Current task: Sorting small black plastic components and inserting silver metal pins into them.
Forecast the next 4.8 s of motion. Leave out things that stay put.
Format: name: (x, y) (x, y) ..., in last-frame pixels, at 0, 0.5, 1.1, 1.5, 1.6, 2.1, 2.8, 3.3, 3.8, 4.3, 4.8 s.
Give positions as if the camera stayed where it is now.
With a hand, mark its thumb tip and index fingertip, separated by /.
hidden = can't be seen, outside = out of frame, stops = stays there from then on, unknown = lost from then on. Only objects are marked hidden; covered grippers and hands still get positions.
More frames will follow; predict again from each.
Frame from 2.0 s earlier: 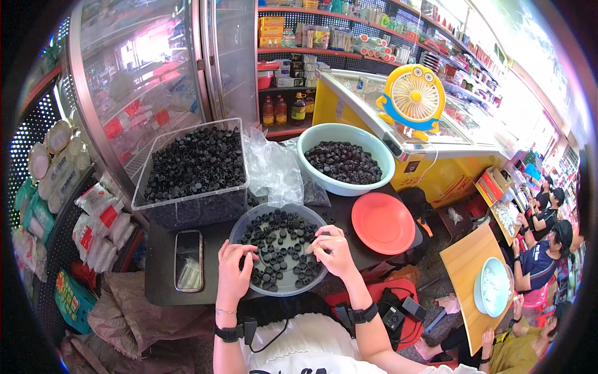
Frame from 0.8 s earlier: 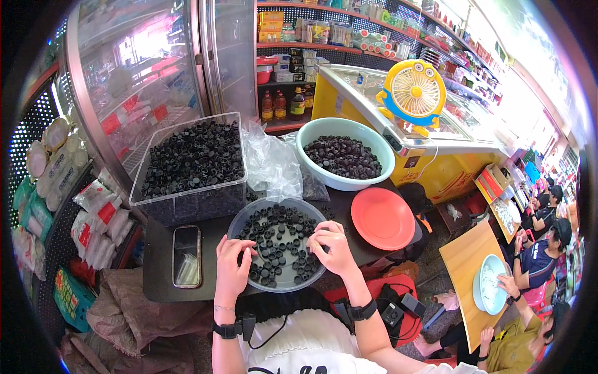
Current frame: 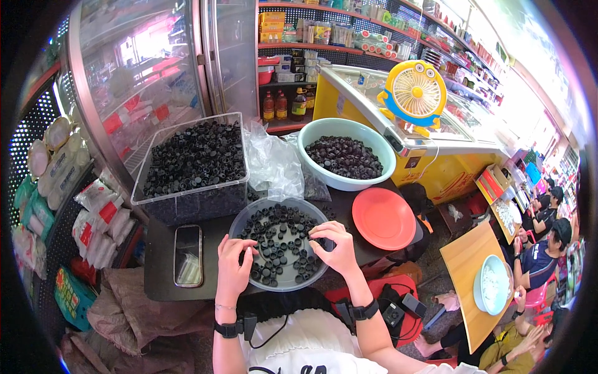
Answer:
small black plastic component: hidden hidden hidden hidden hidden (327, 220) (331, 227) (322, 233) (318, 231) (316, 233) (314, 235)
left hand: (249, 249)/(255, 245) (250, 250)/(256, 245) (251, 249)/(256, 245) (251, 249)/(256, 244) (249, 248)/(255, 244) (250, 246)/(255, 243) (250, 250)/(255, 247) (246, 259)/(251, 255) (254, 262)/(253, 255) stops
right hand: (313, 242)/(313, 238) (315, 238)/(318, 236) (314, 239)/(318, 230) (314, 238)/(318, 228) (314, 237)/(319, 228) (322, 225)/(325, 215) (331, 227)/(329, 222) (328, 234)/(325, 233) (324, 237)/(318, 229) (321, 240)/(315, 230) (320, 242)/(314, 233)

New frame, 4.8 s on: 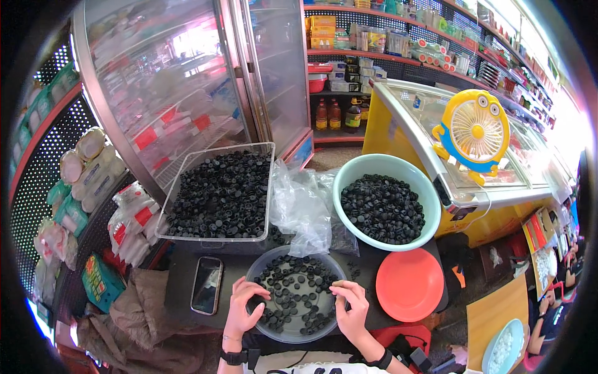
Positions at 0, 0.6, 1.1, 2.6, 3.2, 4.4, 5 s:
small black plastic component: (332, 289) (343, 288) (362, 282) (355, 280) (355, 275) (358, 283) (360, 283)
left hand: (265, 305)/(267, 295) (263, 305)/(268, 297) (273, 299)/(279, 297) (265, 296)/(268, 293) (262, 293)/(265, 290) stops
right hand: (336, 296)/(331, 289) (340, 296)/(343, 283) (360, 287)/(364, 276) (358, 285)/(358, 274) (360, 279)/(358, 273) (363, 281)/(360, 281) (365, 281)/(362, 283)

